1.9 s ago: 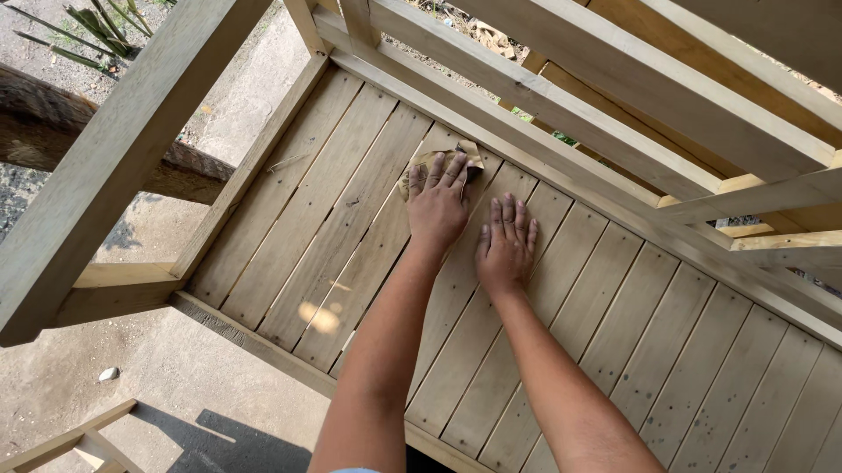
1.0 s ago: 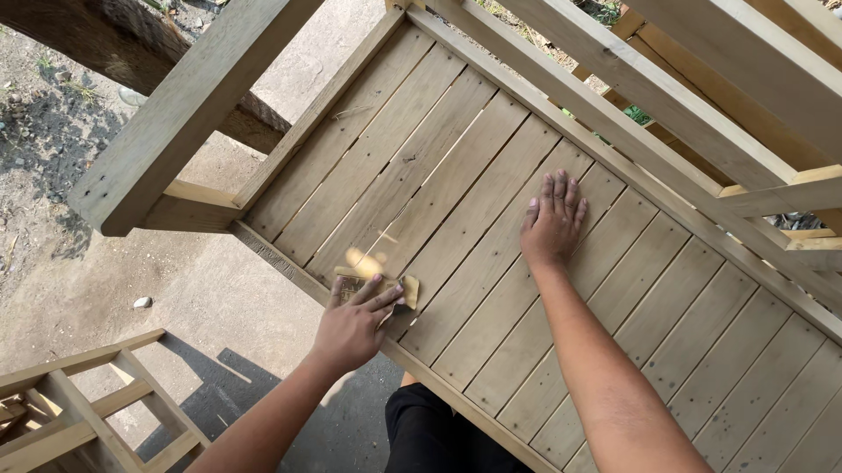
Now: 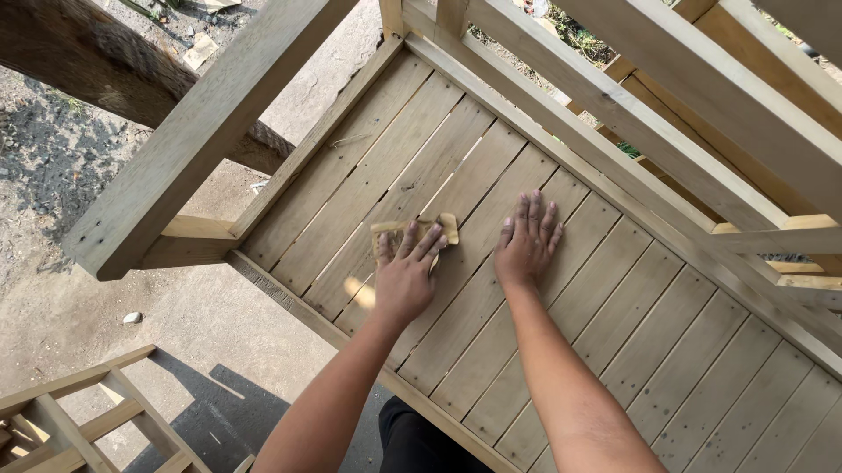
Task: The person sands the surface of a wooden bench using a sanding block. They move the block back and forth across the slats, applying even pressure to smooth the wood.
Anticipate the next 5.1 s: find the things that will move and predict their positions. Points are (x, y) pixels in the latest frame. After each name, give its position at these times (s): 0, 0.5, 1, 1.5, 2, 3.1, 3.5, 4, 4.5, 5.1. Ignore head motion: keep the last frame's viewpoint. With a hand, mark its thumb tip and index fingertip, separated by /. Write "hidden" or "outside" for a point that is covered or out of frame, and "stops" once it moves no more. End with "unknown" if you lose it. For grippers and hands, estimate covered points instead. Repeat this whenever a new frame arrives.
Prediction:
tan sandpaper sheet: (414, 235) (396, 236) (397, 233) (391, 245) (386, 233) (398, 204) (418, 215) (436, 193) (421, 196) (447, 229)
left hand: (432, 268)/(445, 234) (425, 237)/(428, 220) (389, 280)/(406, 258) (417, 291)/(414, 272) (415, 282)/(415, 271) (438, 215)/(428, 171) (454, 224)/(460, 187) (473, 210)/(479, 175) (460, 217)/(467, 182) (469, 257)/(495, 231)
right hand: (510, 221)/(527, 194) (506, 227)/(523, 198) (500, 232)/(517, 204) (499, 235)/(517, 206) (501, 236)/(518, 207) (505, 231)/(523, 203) (503, 229)/(520, 201) (502, 230)/(519, 202) (505, 233)/(522, 205) (524, 248)/(549, 226)

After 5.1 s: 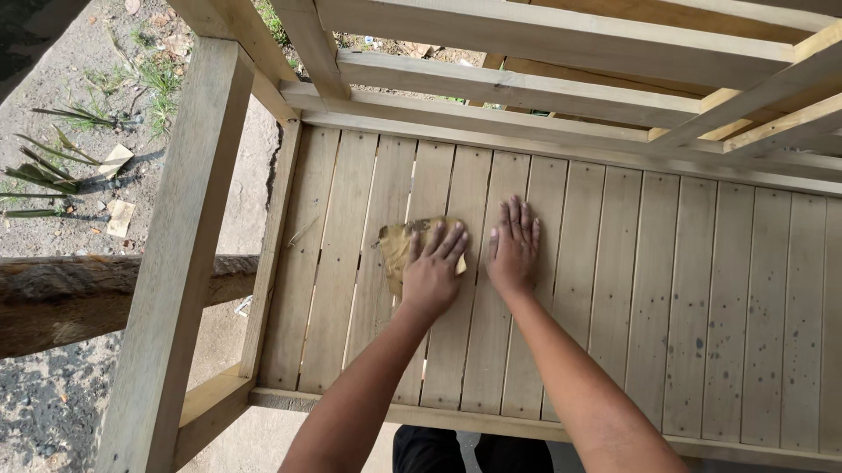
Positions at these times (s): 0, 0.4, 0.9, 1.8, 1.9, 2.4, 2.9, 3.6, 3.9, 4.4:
tan sandpaper sheet: (418, 254) (425, 240) (420, 269) (432, 237) (433, 231) (400, 334) (391, 256) (386, 222) (371, 246) (364, 309)
left hand: (452, 267)/(460, 231) (471, 252)/(471, 216) (454, 272)/(469, 238) (477, 245)/(479, 210) (472, 245)/(476, 212) (432, 351)/(449, 316) (429, 270)/(434, 232) (425, 226)/(428, 200) (414, 242)/(416, 209) (408, 317)/(409, 280)
right hand: (493, 231)/(503, 202) (490, 251)/(492, 223) (487, 252)/(490, 223) (496, 257)/(500, 220) (492, 256)/(499, 221) (489, 249)/(494, 217) (457, 231)/(467, 201) stops

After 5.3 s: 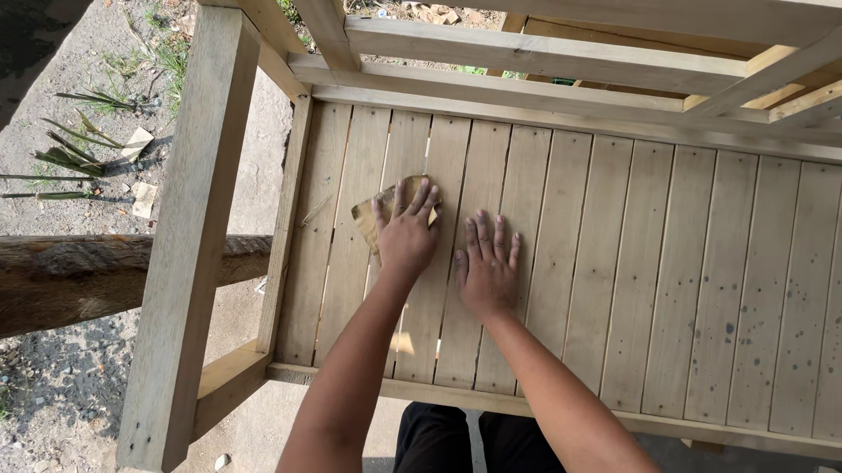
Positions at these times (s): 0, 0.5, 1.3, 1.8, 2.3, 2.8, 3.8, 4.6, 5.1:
tan sandpaper sheet: (395, 214) (394, 262) (416, 243) (400, 260) (410, 283) (395, 303) (373, 327) (384, 313) (375, 310)
left hand: (437, 218)/(435, 192) (437, 265)/(438, 236) (454, 255)/(460, 229) (429, 290)/(444, 264) (443, 302)/(448, 271) (425, 325)/(437, 302) (414, 335)/(415, 308) (415, 330)/(415, 309) (411, 341)/(415, 318)
right hand: (461, 252)/(472, 218) (464, 251)/(473, 217) (478, 246)/(479, 215) (477, 247)/(477, 215) (468, 257)/(473, 224) (451, 285)/(456, 246) (452, 279)/(454, 241) (454, 284)/(455, 245) (456, 286)/(456, 247)

